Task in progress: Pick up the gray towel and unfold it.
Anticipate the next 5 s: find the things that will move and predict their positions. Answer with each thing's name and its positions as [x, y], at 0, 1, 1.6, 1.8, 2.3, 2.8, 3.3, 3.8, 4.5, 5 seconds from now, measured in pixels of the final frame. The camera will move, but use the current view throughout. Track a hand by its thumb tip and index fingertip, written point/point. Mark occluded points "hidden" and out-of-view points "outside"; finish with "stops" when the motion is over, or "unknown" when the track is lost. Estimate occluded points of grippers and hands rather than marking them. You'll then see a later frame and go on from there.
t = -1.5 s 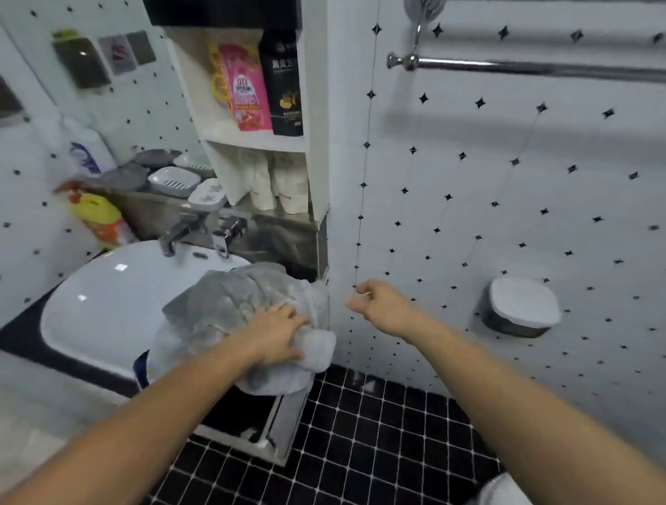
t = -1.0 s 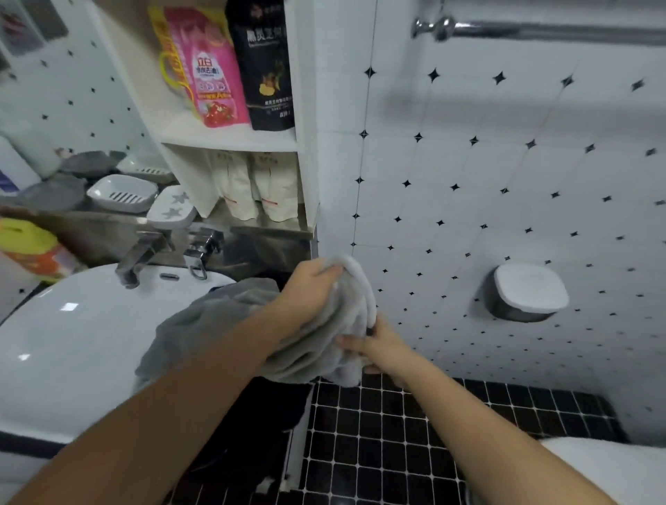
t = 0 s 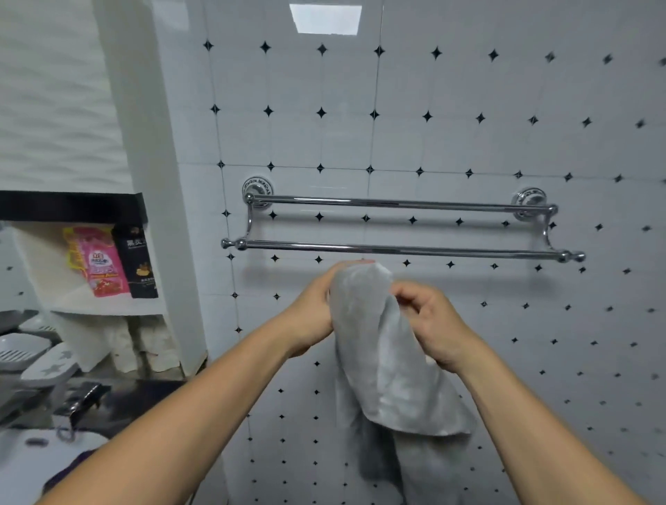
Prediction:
gray towel: [393, 385] [345, 382] [354, 376] [363, 384] [372, 390] [381, 379] [368, 390] [363, 416] [369, 417] [357, 428]
left hand: [371, 298]/[376, 273] [301, 280]/[304, 274] [338, 257]/[354, 257] [333, 252]/[341, 262] [366, 288]/[372, 266] [367, 197]/[375, 188] [335, 169]/[341, 160] [327, 258]/[320, 261] [345, 301]/[362, 314] [376, 339]/[378, 333]
right hand: [379, 313]/[375, 308] [375, 294]/[377, 287] [360, 311]/[356, 318] [392, 329]/[388, 322] [393, 243]/[397, 260] [384, 341]/[381, 323] [435, 452]/[437, 466] [446, 341]/[439, 324] [370, 289]/[397, 304] [365, 292]/[388, 312]

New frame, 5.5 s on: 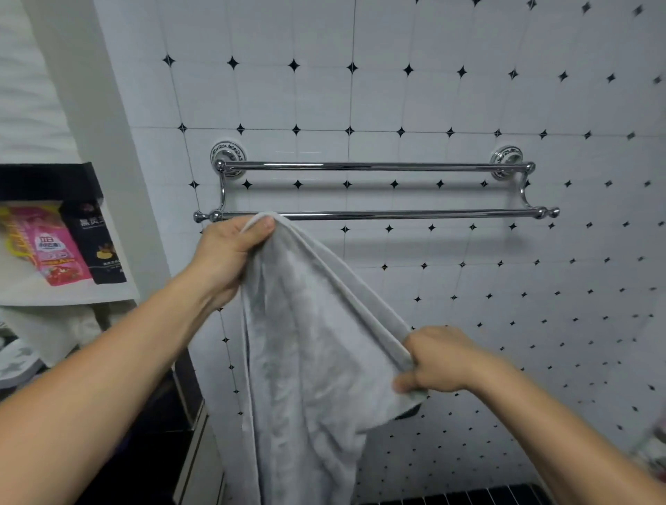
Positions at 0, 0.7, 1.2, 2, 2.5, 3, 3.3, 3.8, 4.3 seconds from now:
gray towel: [312, 359] [334, 378] [345, 394] [337, 388] [343, 384] [342, 375] [340, 382] [352, 371] [333, 426]
left hand: [275, 223]/[284, 230] [242, 300]/[246, 294] [244, 281]/[244, 286] [223, 262]/[239, 269] [233, 278]/[234, 279] [241, 274]/[240, 265] [245, 270]/[236, 263] [240, 260]/[247, 255] [245, 330]/[251, 327]
right hand: [390, 384]/[421, 364] [424, 283]/[428, 280] [429, 282]/[475, 278] [428, 298]/[466, 292] [439, 292]/[457, 274] [447, 277]/[444, 271] [440, 289]/[440, 271] [458, 257]/[460, 248] [433, 333]/[431, 329]

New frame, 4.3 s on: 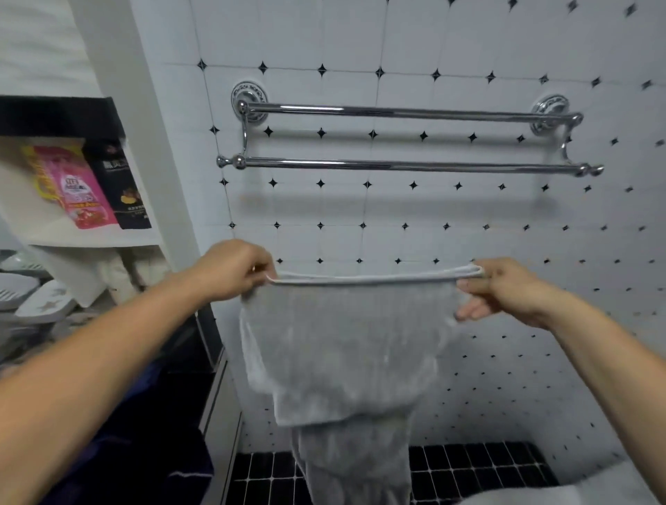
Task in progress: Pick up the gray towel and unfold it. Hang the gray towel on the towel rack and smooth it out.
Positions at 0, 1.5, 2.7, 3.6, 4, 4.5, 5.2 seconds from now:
gray towel: [352, 370] [371, 249] [379, 157] [379, 167] [370, 205] [366, 228] [362, 231]
left hand: [267, 277]/[274, 276] [283, 185]/[278, 181] [301, 110]/[284, 96] [301, 102]/[299, 134] [297, 202]/[289, 218] [299, 264]/[292, 280] [299, 273]/[298, 268]
right hand: [456, 289]/[453, 285] [460, 189]/[462, 185] [470, 114]/[491, 93] [475, 130]/[468, 142] [445, 226]/[445, 243] [434, 278]/[439, 294] [430, 220]/[430, 217]

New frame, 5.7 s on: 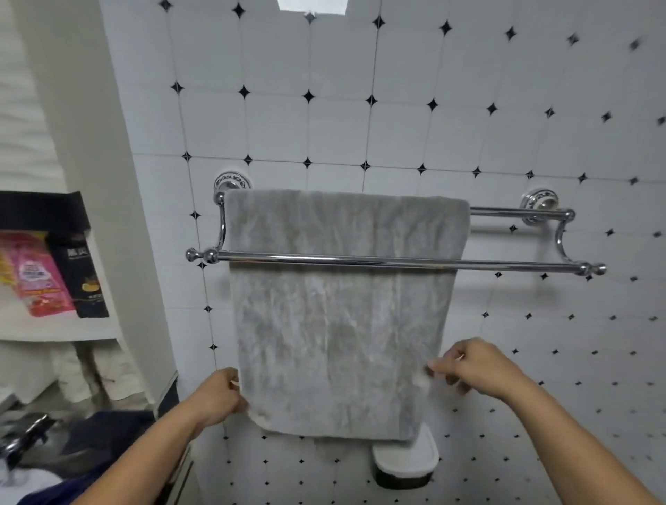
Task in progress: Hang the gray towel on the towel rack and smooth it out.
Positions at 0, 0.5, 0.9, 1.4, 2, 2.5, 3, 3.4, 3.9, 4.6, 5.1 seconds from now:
gray towel: [341, 312] [353, 309] [352, 311] [363, 314] [362, 310] [362, 304] [374, 305] [378, 315] [371, 306] [366, 315] [373, 302]
left hand: [238, 408]/[252, 392] [255, 220]/[249, 212] [262, 207]/[242, 206] [269, 207]/[260, 208] [260, 245]/[254, 238] [265, 232]/[256, 229] [272, 197]/[274, 192] [277, 187]/[283, 198] [262, 200]/[256, 198] [273, 203]/[259, 209] [252, 191]/[250, 204]
right hand: [426, 366]/[450, 377] [449, 216]/[457, 225] [446, 216]/[449, 222] [461, 211]/[459, 210] [465, 258]/[474, 252] [459, 245]/[464, 246] [490, 208]/[503, 214] [471, 212]/[471, 209] [491, 198]/[500, 202] [461, 243]/[477, 250] [469, 243]/[478, 251]

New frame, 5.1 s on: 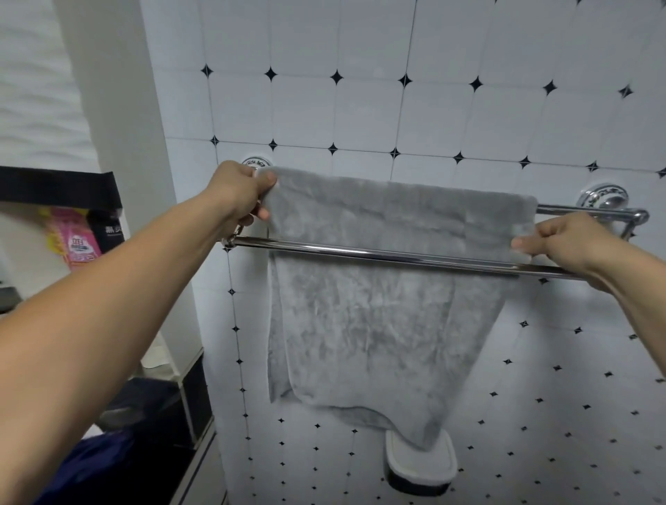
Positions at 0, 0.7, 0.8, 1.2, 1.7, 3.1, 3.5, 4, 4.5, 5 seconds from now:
gray towel: [390, 300] [391, 304] [394, 309] [383, 307] [386, 295] [387, 304] [382, 316] [375, 346] [374, 352] [359, 354]
left hand: [271, 176]/[269, 189] [270, 176]/[272, 187] [273, 176]/[269, 191] [286, 204]/[274, 198] [300, 311]/[282, 298] [256, 444]/[273, 419] [272, 457]/[284, 443] outside outside [230, 499]/[218, 496]
right hand: [507, 243]/[518, 252] [522, 215]/[550, 212] [518, 211]/[555, 213] [558, 266]/[547, 296] [452, 334]/[456, 327] [276, 441]/[284, 440] [316, 451]/[311, 451] outside outside outside

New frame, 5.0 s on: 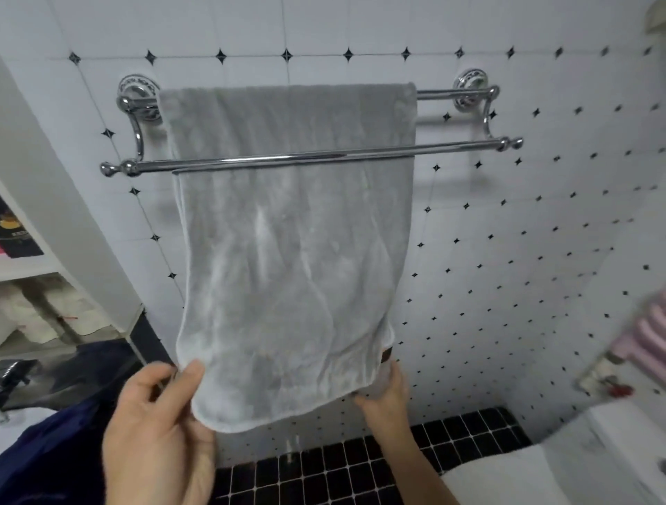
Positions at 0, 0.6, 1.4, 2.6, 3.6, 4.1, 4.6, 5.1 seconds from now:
gray towel: [291, 250] [296, 228] [318, 260] [322, 269] [328, 238] [323, 227] [296, 223] [291, 206]
left hand: [199, 368]/[186, 364] [197, 338]/[184, 313] [207, 389]/[198, 390] [189, 369]/[192, 375] [327, 366]/[329, 372] [320, 342]/[313, 350] [184, 165]/[192, 158] [201, 183]/[210, 185]
right hand: [348, 393]/[385, 358] [367, 356]/[386, 317] [460, 394]/[463, 374] [465, 371]/[457, 356] [322, 422]/[330, 401] [339, 376]/[336, 370] [329, 361]/[338, 355] [302, 302]/[312, 302]

